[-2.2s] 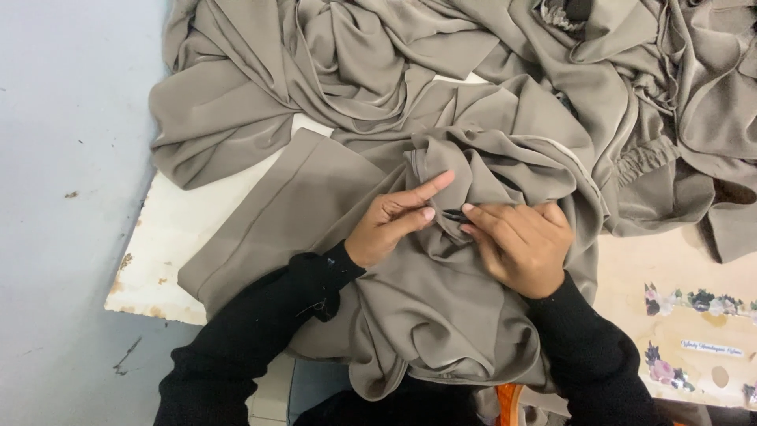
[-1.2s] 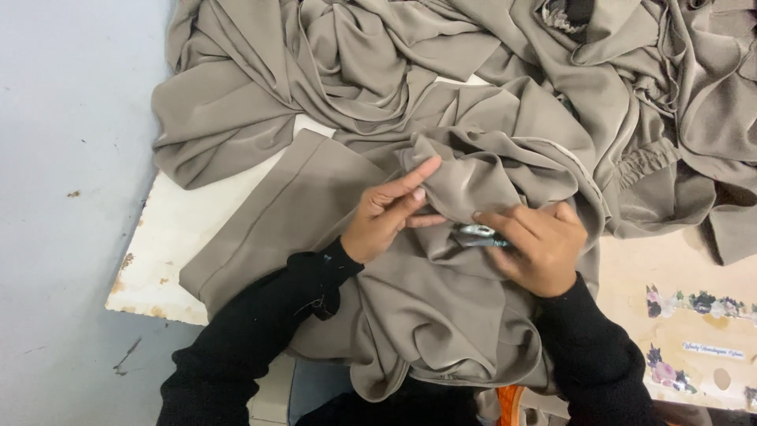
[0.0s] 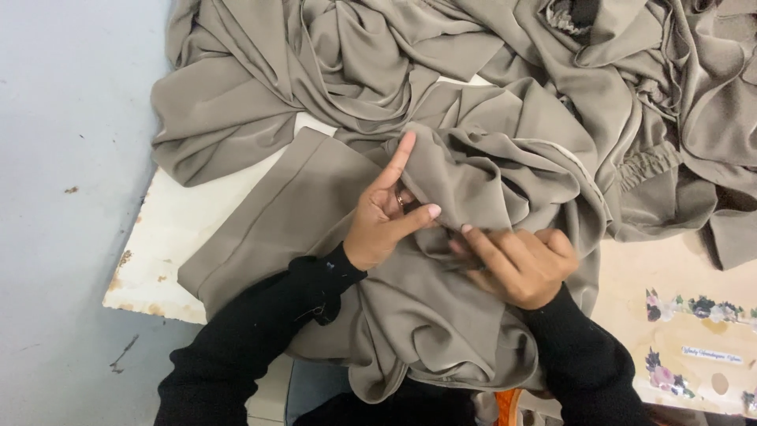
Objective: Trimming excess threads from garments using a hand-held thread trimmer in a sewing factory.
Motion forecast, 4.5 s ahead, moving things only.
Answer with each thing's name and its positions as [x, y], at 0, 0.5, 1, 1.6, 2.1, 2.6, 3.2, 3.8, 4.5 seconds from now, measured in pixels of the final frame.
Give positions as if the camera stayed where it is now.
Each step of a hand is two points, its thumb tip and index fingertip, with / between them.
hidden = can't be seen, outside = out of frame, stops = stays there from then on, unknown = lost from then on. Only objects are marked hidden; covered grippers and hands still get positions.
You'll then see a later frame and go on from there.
teal-handled thread trimmer: [461, 248] [471, 230] [461, 230] [521, 231] [519, 232] [513, 227] [496, 244] [484, 243] [557, 261]
left hand: [433, 209]/[408, 144] [435, 213]/[407, 140] [439, 220]/[414, 149] [432, 201]/[437, 187] [445, 226]/[419, 222] [449, 232]/[413, 229] [442, 222]/[407, 220] [435, 211]/[408, 212] [410, 178]/[392, 183]
right hand: [464, 236]/[469, 226] [478, 229]/[477, 215] [470, 230]/[469, 218] [499, 228]/[500, 226] [484, 227]/[487, 229] [469, 219]/[466, 216] [470, 235]/[496, 237] [462, 235]/[488, 239] [528, 243]/[545, 239]

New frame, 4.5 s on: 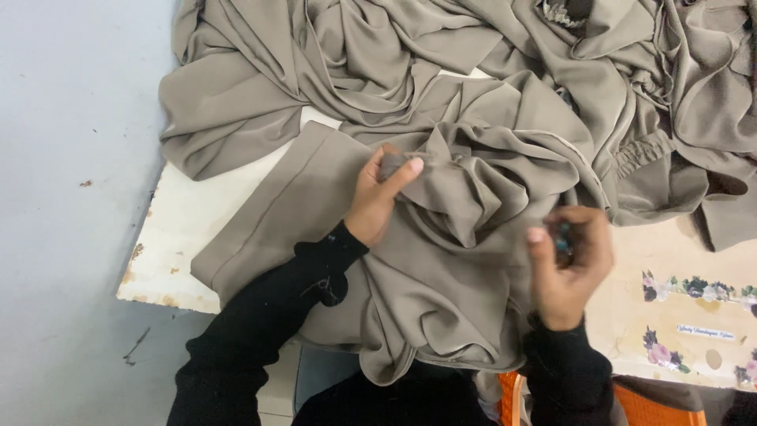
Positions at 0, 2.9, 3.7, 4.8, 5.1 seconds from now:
taupe garment: hidden hidden [537, 60] [663, 386] [642, 189]
left hand: [418, 166]/[401, 172] [513, 241]/[538, 213] [497, 168]/[453, 134] [550, 385]/[568, 355] [494, 259]/[498, 238]

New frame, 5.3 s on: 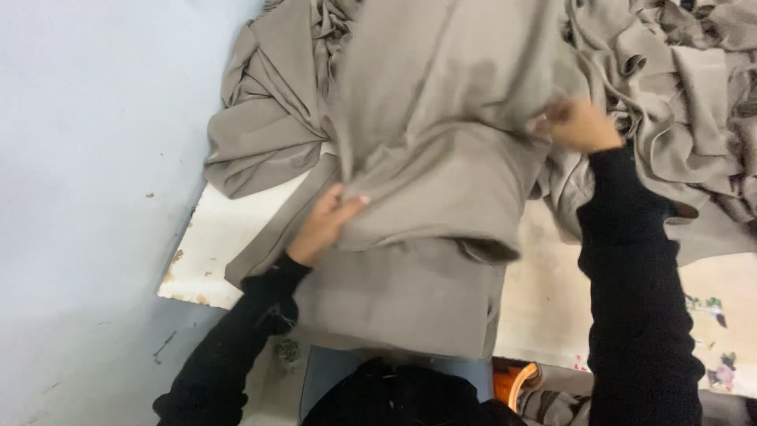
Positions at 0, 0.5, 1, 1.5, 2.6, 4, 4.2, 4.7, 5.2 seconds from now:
teal-handled thread trimmer: hidden hidden hidden hidden [501, 221] [481, 223] [483, 222] [488, 222] [478, 228]
taupe garment: [444, 112] [426, 130] [467, 111] [462, 147] [472, 149] [471, 156] stops
left hand: [355, 200]/[346, 189] [318, 234]/[320, 183] [218, 168]/[235, 138] [284, 124]/[278, 128] [453, 230]/[425, 219] [456, 227]/[468, 192] [456, 228]/[469, 192] [449, 224]/[472, 190] [454, 214]/[482, 204]
right hand: [525, 130]/[539, 119] [464, 274]/[461, 234] [689, 231]/[688, 238] unknown

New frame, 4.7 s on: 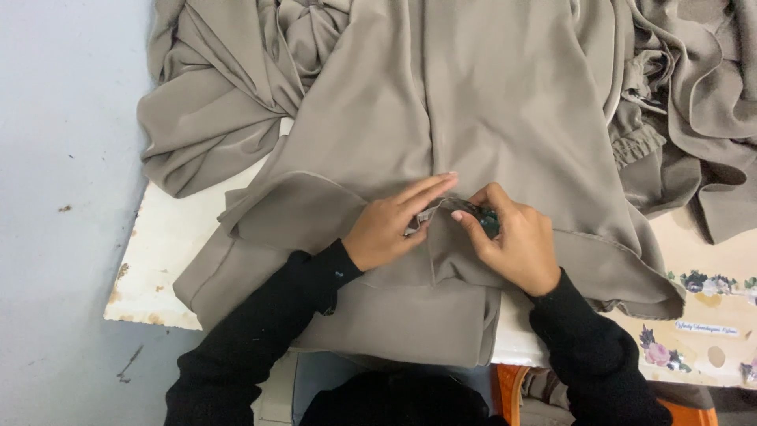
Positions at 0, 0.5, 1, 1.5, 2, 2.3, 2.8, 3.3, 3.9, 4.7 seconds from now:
teal-handled thread trimmer: [479, 217] [468, 225] [476, 222] [474, 228] [477, 227] [472, 231] [488, 221] [480, 260] [505, 215] [453, 213]
left hand: [429, 226]/[454, 183] [434, 213]/[468, 201] [428, 215]/[462, 187] [437, 239]/[417, 166] [436, 241]/[419, 173] [437, 246]/[428, 177] [437, 238]/[439, 183] [418, 216]/[405, 230] [435, 222]/[395, 214] [435, 224]/[398, 213]
right hand: [461, 217]/[475, 211] [458, 233]/[471, 226] [459, 228]/[471, 213] [454, 229]/[466, 219] [459, 229]/[467, 221] [451, 234]/[459, 225] [454, 228]/[461, 205] [439, 252]/[440, 233] [475, 200]/[485, 192] [458, 210]/[459, 207]

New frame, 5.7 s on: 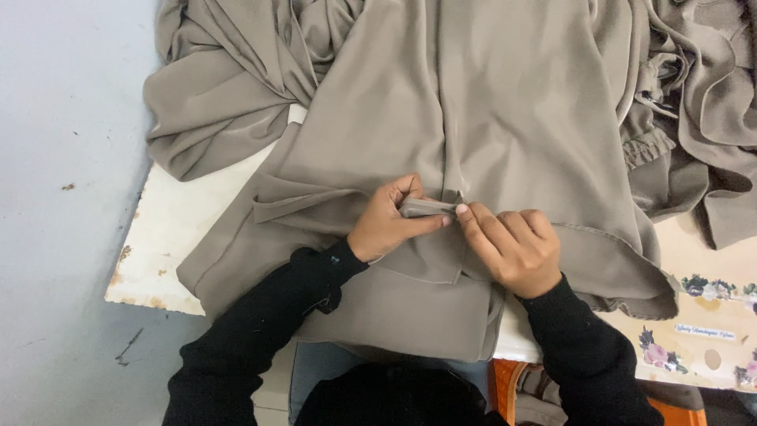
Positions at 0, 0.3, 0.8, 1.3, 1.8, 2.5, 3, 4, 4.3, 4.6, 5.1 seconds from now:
teal-handled thread trimmer: [489, 214] [496, 216] [503, 237] [511, 259] [499, 265] [474, 236] [452, 241] [468, 234] [507, 209] [527, 203] [601, 176]
left hand: [444, 220]/[409, 211] [443, 214]/[426, 203] [426, 219]/[439, 215] [437, 240]/[426, 253] [446, 230]/[419, 248] [434, 220]/[414, 241] [439, 220]/[417, 244] [420, 211]/[409, 245] [431, 194]/[409, 186] [430, 185]/[422, 180] [398, 204]/[386, 209]
right hand: [467, 212]/[464, 213] [465, 218]/[484, 189] [495, 236]/[489, 245] [468, 255]/[475, 251] [465, 256]/[455, 250] [453, 244]/[469, 223] [446, 244]/[449, 237] [454, 235]/[457, 224] [468, 217]/[486, 171] [489, 199]/[499, 190] [593, 185]/[591, 164]

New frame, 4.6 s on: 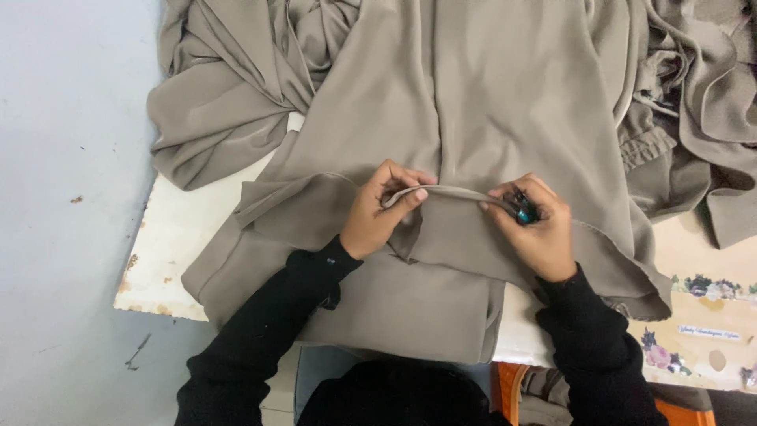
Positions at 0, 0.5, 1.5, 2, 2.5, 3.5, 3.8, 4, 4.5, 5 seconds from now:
teal-handled thread trimmer: [522, 208] [596, 180] outside outside [693, 162] [550, 233] [504, 236] [522, 253] [562, 228] [655, 243]
taupe garment: [464, 137] [462, 139] [519, 86] [510, 90] [531, 80] [450, 101] [453, 106] [444, 95] [444, 121] [447, 132]
left hand: [424, 192]/[416, 187] [392, 212]/[380, 217] [297, 140]/[306, 135] [312, 126]/[317, 133] [334, 32]/[354, 34] [163, 38]/[119, 12] [434, 239]/[430, 196] [380, 166]/[416, 135] [277, 110]/[247, 65] [371, 181]/[384, 187]
right hand: [484, 204]/[493, 196] [588, 188]/[585, 168] [740, 97]/[737, 86] [747, 97]/[748, 103] unknown

